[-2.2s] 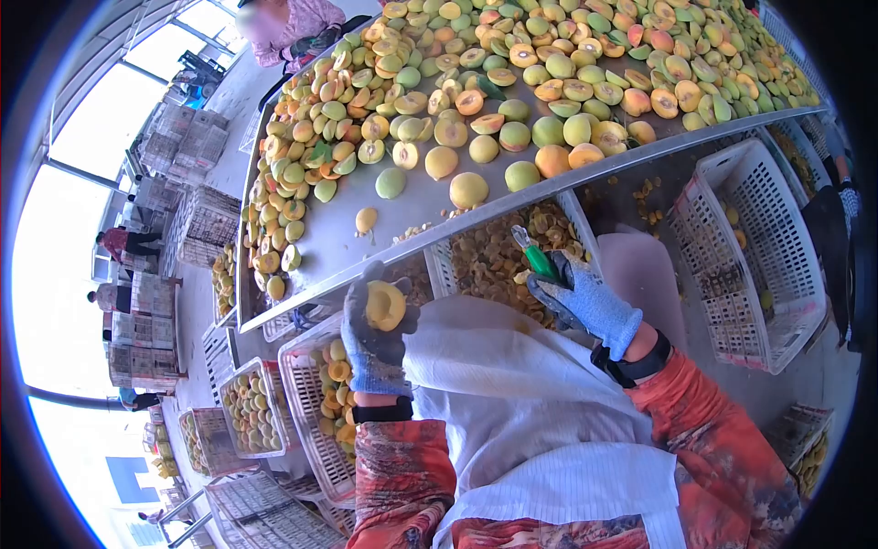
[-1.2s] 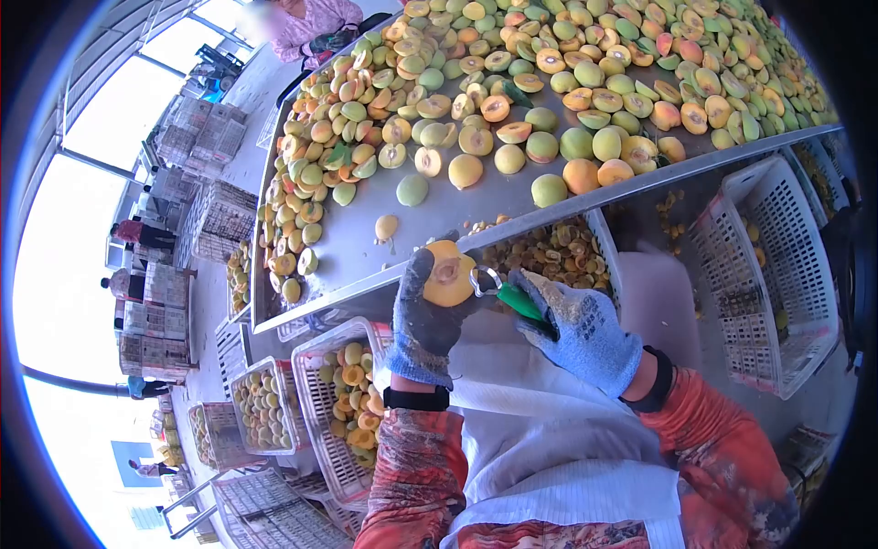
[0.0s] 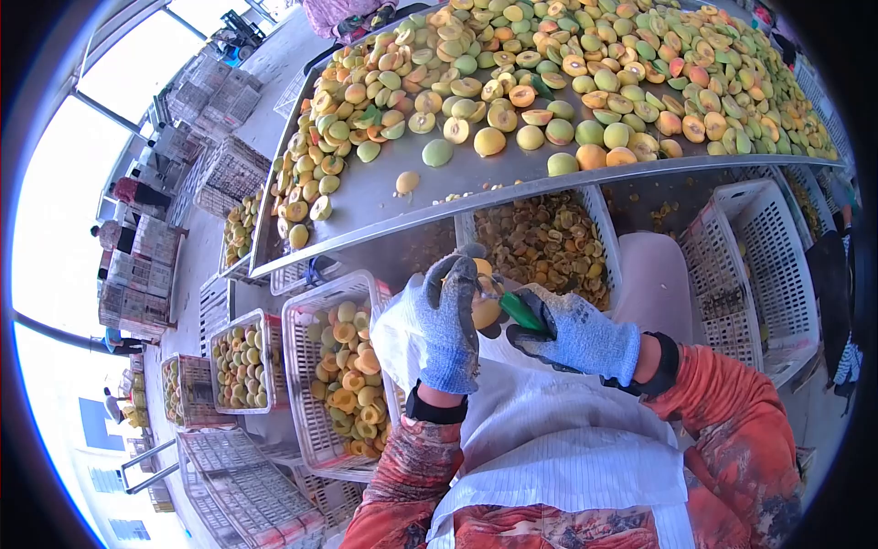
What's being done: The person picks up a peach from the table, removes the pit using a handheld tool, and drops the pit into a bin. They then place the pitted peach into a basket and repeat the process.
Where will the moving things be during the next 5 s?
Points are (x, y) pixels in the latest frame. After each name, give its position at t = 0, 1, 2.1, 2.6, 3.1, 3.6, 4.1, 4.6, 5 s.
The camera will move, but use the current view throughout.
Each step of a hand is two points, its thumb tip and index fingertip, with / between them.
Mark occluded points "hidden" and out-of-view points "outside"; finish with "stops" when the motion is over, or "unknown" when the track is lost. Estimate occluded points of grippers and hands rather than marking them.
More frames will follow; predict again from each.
green-handled pitting tool: (516, 307) (508, 304) (537, 290) (545, 281) (565, 234) (501, 259) (556, 252) (546, 250) (536, 267)
yellow peach half: (481, 292) (430, 294) (503, 260) (509, 240) (468, 216) (494, 210) hidden hidden hidden
small orange peach piece: (407, 181) (407, 181) (407, 181) (407, 181) (407, 181) (407, 181) (407, 181) (389, 173) hidden
left hand: (488, 281)/(472, 256) (454, 269)/(448, 245) (509, 238)/(507, 232) (519, 226)/(521, 217) (438, 206)/(465, 199) (456, 203)/(482, 198) (355, 260)/(347, 251) (393, 182)/(387, 166) (323, 234)/(313, 224)
right hand: (515, 340)/(511, 299) (511, 341)/(501, 315) (539, 327)/(525, 302) (550, 311)/(530, 297) (576, 244)/(575, 223) (526, 279)/(515, 243) (552, 269)/(556, 239) (543, 267)/(546, 244) (534, 279)/(538, 259)

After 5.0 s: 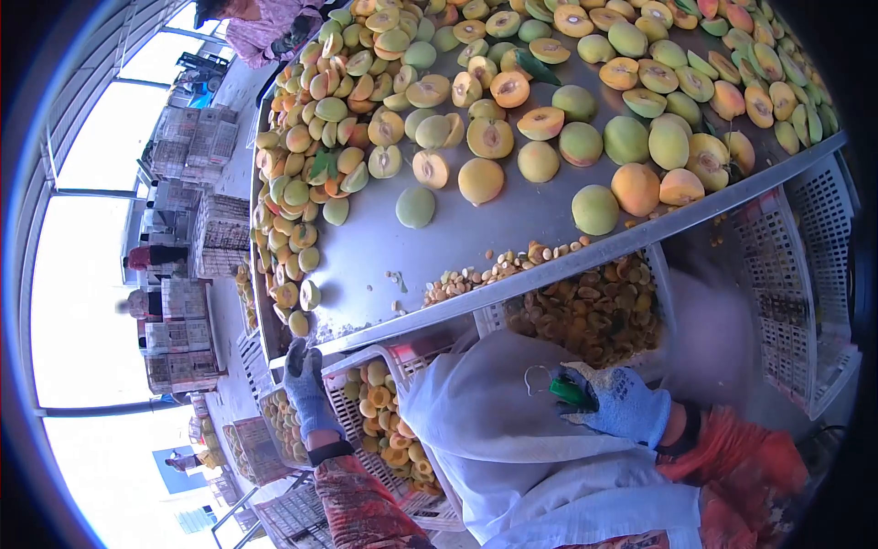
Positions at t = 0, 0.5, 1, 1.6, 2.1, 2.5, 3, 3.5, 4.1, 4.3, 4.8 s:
green-handled pitting tool: (565, 391) (577, 353) (543, 451) (525, 502) (522, 487) (516, 503) (517, 516) (525, 472) (511, 527) (509, 525) (529, 506)
green peach half: (416, 206) (409, 232) (497, 445) (479, 509) (488, 484) (476, 513) (478, 529) (501, 484) (476, 523) (477, 513) (492, 539)
left hand: (314, 349)/(301, 336) (392, 234)/(404, 210) (459, 434)/(510, 400) (458, 507)/(463, 470) (446, 482)/(460, 441) (437, 513)/(467, 461) (431, 524)/(464, 478) (471, 471)/(474, 435) (442, 503)/(459, 467) (436, 495)/(444, 460) (450, 522)/(456, 482)
right hand: (563, 413)/(568, 374) (577, 383)/(581, 340) (557, 471)/(554, 433) (537, 521)/(537, 492) (519, 513)/(529, 473) (518, 525)/(532, 488) (518, 533)/(529, 504) (533, 494)/(538, 457) outside/(512, 517) outside/(507, 518) (535, 525)/(542, 496)

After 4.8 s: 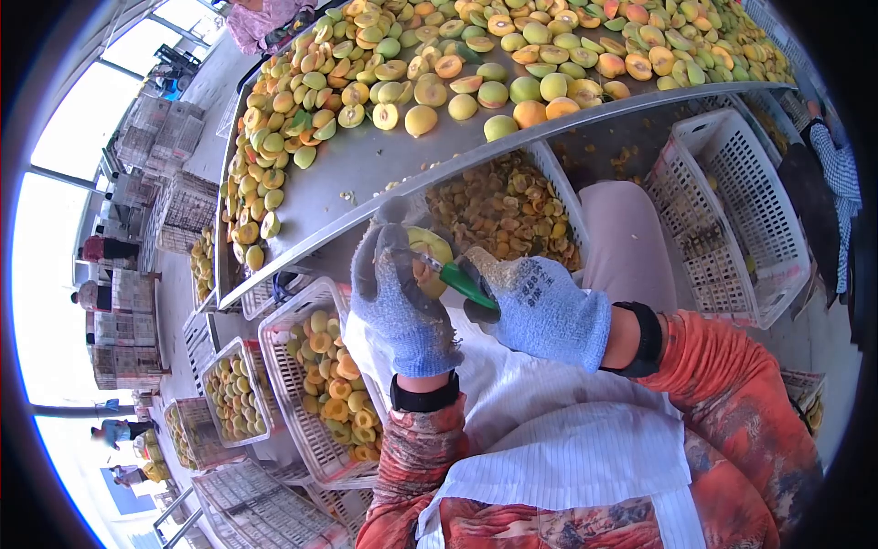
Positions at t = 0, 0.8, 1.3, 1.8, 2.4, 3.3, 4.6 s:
green-handled pitting tool: (461, 281) (458, 285) (477, 273) (493, 195) (521, 215) (493, 205) (476, 257)
green peach half: (427, 261) (430, 274) (446, 251) (452, 181) (336, 328) hidden hidden
yellow-green peach half: (501, 129) (501, 129) (501, 129) (501, 129) (501, 129) (426, 185) (448, 236)
left hand: (388, 236)/(394, 214) (430, 243)/(419, 218) (423, 205)/(440, 191) (421, 151)/(462, 140) (301, 279)/(290, 263) (393, 157)/(430, 149) (436, 203)/(445, 197)
right hand: (472, 313)/(471, 267) (481, 314)/(478, 277) (489, 309)/(492, 290) (504, 229)/(493, 225) (527, 224)/(532, 204) (499, 231)/(502, 189) (484, 288)/(486, 266)

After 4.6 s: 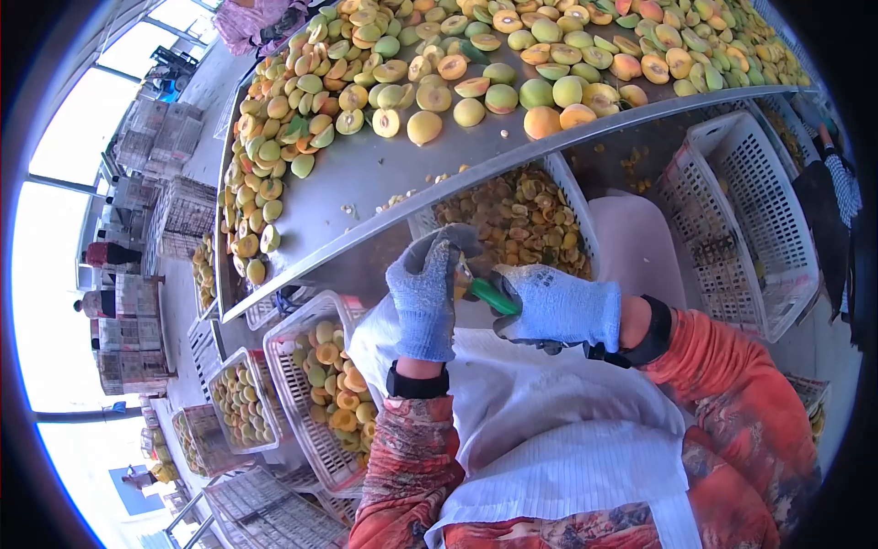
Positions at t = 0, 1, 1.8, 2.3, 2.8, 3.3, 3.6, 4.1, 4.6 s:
green-handled pitting tool: (488, 294) (491, 278) (511, 216) (532, 197) (514, 187) (490, 256) (479, 276) (504, 261) (500, 285)
yellow-green peach half: (460, 274) (454, 250) (328, 303) hidden hidden hidden hidden hidden hidden
yellow-orange peach half: (424, 128) (424, 128) (424, 128) (424, 128) (435, 172) (466, 245) (452, 246) (468, 248) (469, 235)
left hand: (445, 238)/(455, 228) (448, 212)/(458, 202) (316, 294)/(313, 270) (385, 142)/(369, 124) (404, 132)/(440, 134) (428, 209)/(450, 207) (435, 241)/(422, 217) (440, 225)/(453, 194) (457, 228)/(438, 188)
right hand: (497, 328)/(499, 302) (493, 317)/(488, 310) (504, 243)/(512, 227) (525, 215)/(530, 213) (520, 210)/(521, 172) (525, 280)/(508, 234) (498, 312)/(491, 270) (517, 302)/(507, 254) (498, 334)/(486, 299)

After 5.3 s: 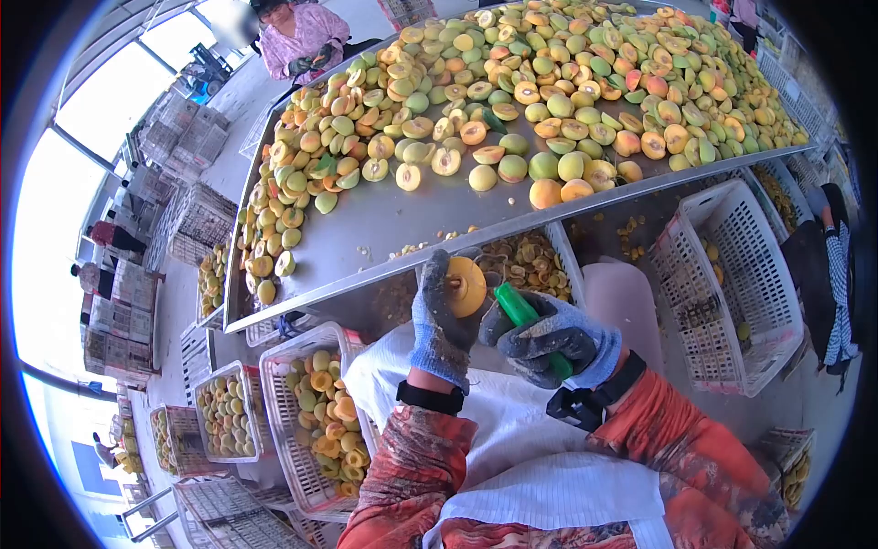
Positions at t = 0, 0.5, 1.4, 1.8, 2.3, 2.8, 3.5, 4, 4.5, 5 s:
green-handled pitting tool: (514, 306) (551, 262) (486, 119) (450, 109) (466, 111) (491, 277) (484, 343) (476, 375) (492, 371) (494, 365)
large orange peach half: hidden hidden hidden hidden (408, 182) (453, 243) (448, 340) (438, 349) (456, 325) (456, 322)
bunch of peach halves: hidden hidden (423, 138) (440, 151) (466, 189) stops
left hand: (429, 253)/(459, 254) (285, 452)/(284, 447) (382, 134)/(368, 122) (431, 129)/(421, 115) (404, 182)/(401, 163) (427, 251)/(419, 222) (425, 323)/(432, 302) (424, 335)/(417, 312) (463, 322)/(439, 296) (460, 318)/(439, 298)
right hand: (515, 340)/(496, 327) (539, 285)/(537, 262) (486, 128)/(484, 119) (456, 114)/(454, 107) (465, 124)/(461, 108) (459, 267)/(459, 266) (505, 361)/(497, 327) (471, 410)/(470, 390) (479, 399)/(483, 379) (486, 397)/(484, 373)

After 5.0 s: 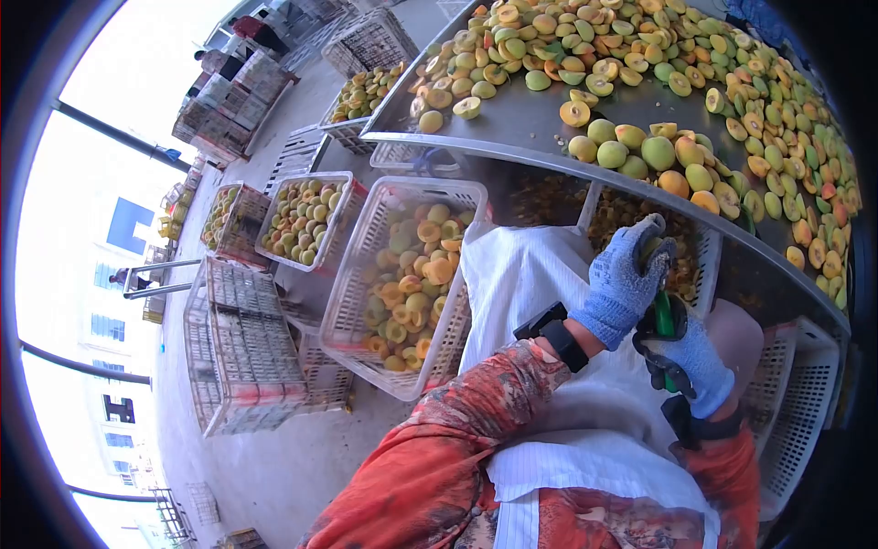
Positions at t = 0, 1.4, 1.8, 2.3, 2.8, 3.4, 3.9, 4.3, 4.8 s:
green-handled pitting tool: (664, 316) (673, 299) (680, 280) (696, 261) (708, 252) (669, 256) (697, 273) (711, 263) (686, 258)
large orange peach half: (656, 257) (666, 270) (675, 244) (689, 231) (644, 208) (665, 229) (504, 221) hidden hidden
left hand: (662, 255)/(655, 225) (669, 234)/(671, 228) (675, 217)/(670, 200) (688, 203)/(685, 190) (628, 177)/(643, 184) (659, 195)/(664, 196) (493, 201)/(491, 190) (592, 147)/(581, 130) (596, 122)/(613, 129)
right hand: (641, 340)/(647, 318) (663, 329)/(659, 319) (671, 311)/(661, 301) (698, 281)/(673, 269) (697, 262)/(693, 258) (682, 287)/(686, 251) (684, 291)/(695, 264) (703, 275)/(720, 251) (679, 269)/(692, 241)

